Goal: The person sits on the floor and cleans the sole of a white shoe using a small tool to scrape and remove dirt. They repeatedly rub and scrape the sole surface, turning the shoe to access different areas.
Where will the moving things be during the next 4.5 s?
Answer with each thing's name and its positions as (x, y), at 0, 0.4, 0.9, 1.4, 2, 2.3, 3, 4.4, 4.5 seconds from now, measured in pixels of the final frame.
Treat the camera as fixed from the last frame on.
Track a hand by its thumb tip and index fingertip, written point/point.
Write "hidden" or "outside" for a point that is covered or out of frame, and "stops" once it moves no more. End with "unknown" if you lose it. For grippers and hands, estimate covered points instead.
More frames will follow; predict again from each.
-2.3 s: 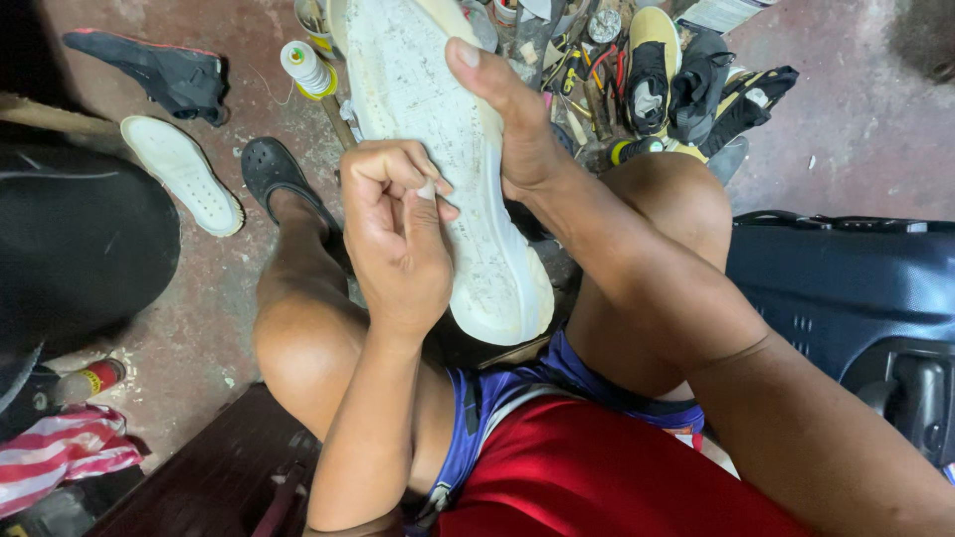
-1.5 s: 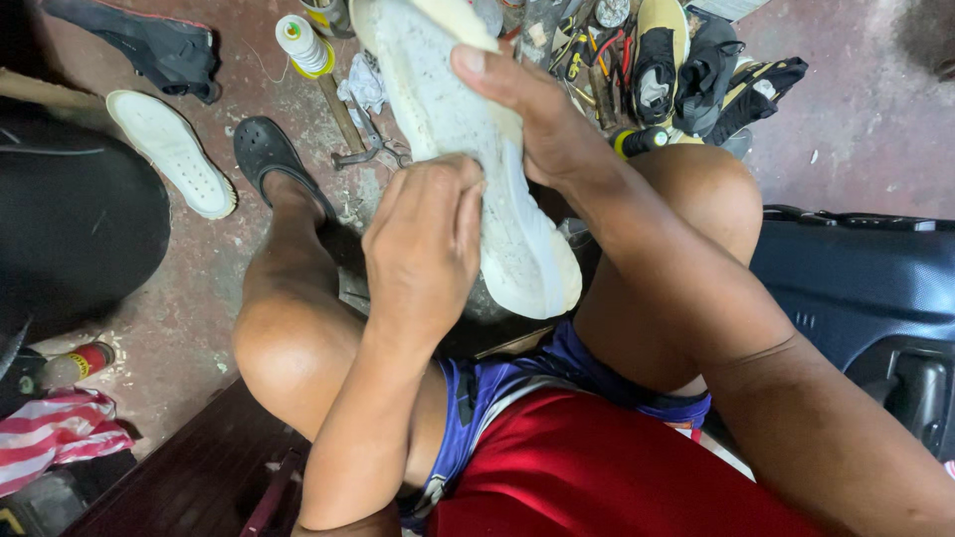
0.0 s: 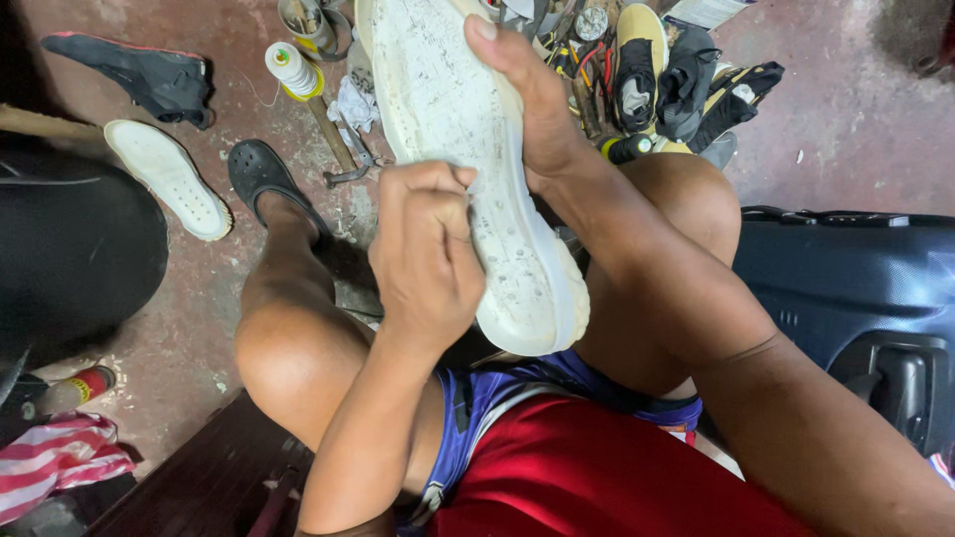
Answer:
white shoe sole: (470, 157) (465, 168) (460, 187) (452, 177) (456, 187) (458, 187) (396, 142) (381, 126) (382, 127)
small gray scraping piece: hidden (451, 203) (437, 207) (432, 225) (445, 228) (443, 226) hidden (400, 193) (390, 187)
left hand: (450, 196)/(450, 219) (433, 189)/(435, 216) (436, 202)/(431, 210) (471, 236)/(434, 203) (461, 229)/(427, 229) (460, 236)/(420, 237) (392, 181)/(382, 184) (419, 186)/(381, 171) (407, 176)/(368, 168)
right hand: (481, 30)/(412, 50) (478, 42)/(404, 54) (454, 84)/(388, 72) (457, 91)/(390, 79) (474, 85)/(395, 73) (475, 90)/(397, 70) (435, 213)/(400, 127) (455, 212)/(406, 136) (459, 212)/(409, 140)

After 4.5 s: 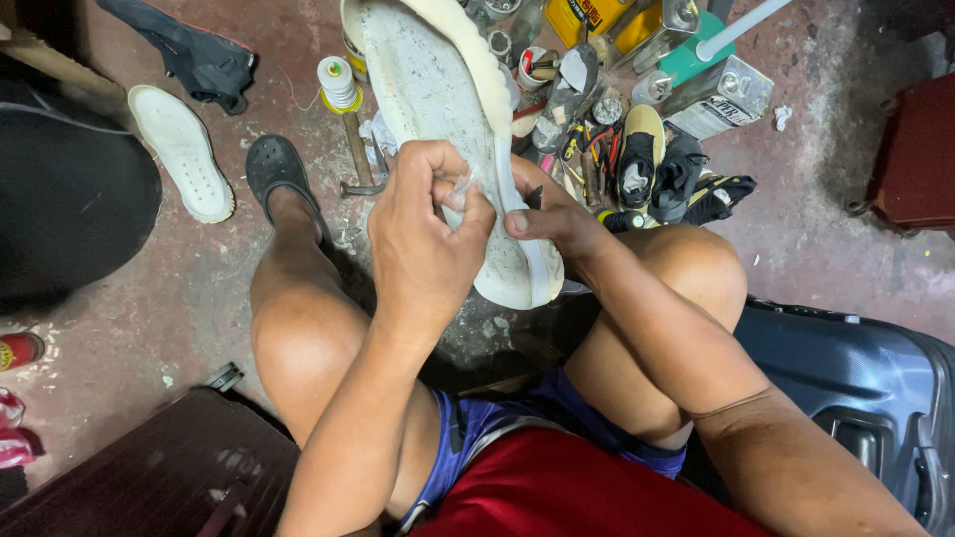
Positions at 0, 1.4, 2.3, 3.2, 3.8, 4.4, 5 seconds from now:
small gray scraping piece: (464, 189) (487, 163) (456, 184) (435, 179) (445, 155) (434, 160) hidden
left hand: (478, 185)/(454, 168) (488, 169)/(483, 173) (446, 167)/(452, 173) (467, 163)/(453, 154) (450, 153)/(439, 153) (437, 161)/(417, 132) (456, 160)/(434, 137)
right hand: (512, 226)/(462, 161) (518, 226)/(479, 164) (521, 237)/(475, 173) (514, 215)/(463, 167) (513, 216)/(459, 165) (507, 222)/(457, 175) (506, 201)/(459, 172)

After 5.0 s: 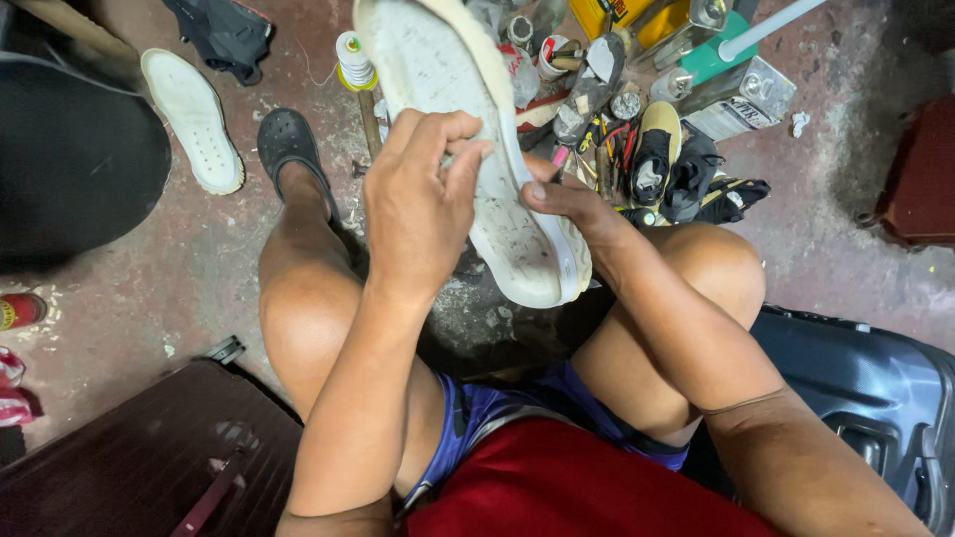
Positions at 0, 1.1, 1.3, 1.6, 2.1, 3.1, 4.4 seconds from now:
white shoe sole: (470, 142) (460, 136) (482, 131) (516, 126) (503, 130) (496, 119) (495, 126)
small gray scraping piece: hidden (472, 138) (474, 124) (480, 177) (493, 177) (521, 176) (499, 191)
left hand: (487, 145)/(470, 119) (465, 136)/(457, 132) (470, 134)/(464, 134) (497, 184)/(478, 113) (506, 178)/(500, 163) (507, 170)/(506, 168) (522, 170)/(515, 166)
right hand: (532, 191)/(483, 161) (537, 186)/(477, 165) (552, 160)/(485, 169) (568, 160)/(508, 142) (561, 145)/(510, 147) (567, 129)/(502, 144) (573, 169)/(515, 163)

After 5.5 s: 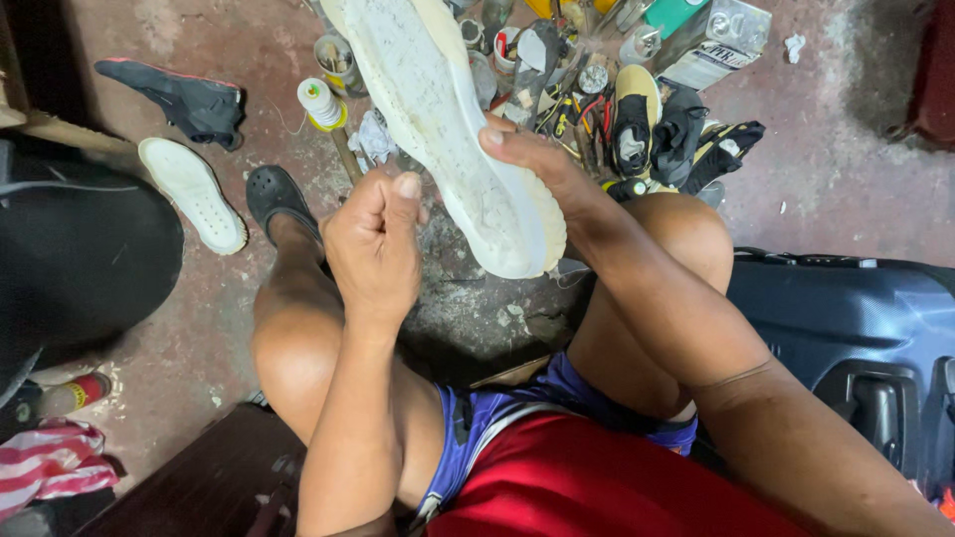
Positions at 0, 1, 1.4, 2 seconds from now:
white shoe sole: (445, 122) (428, 129) (432, 167) (167, 252)
left hand: (425, 185)/(416, 203) (438, 193)/(429, 184) (391, 186)/(378, 179) (131, 241)/(121, 220)
right hand: (484, 134)/(436, 129) (476, 117)/(433, 141) (446, 108)/(391, 129) (457, 291)/(466, 276)

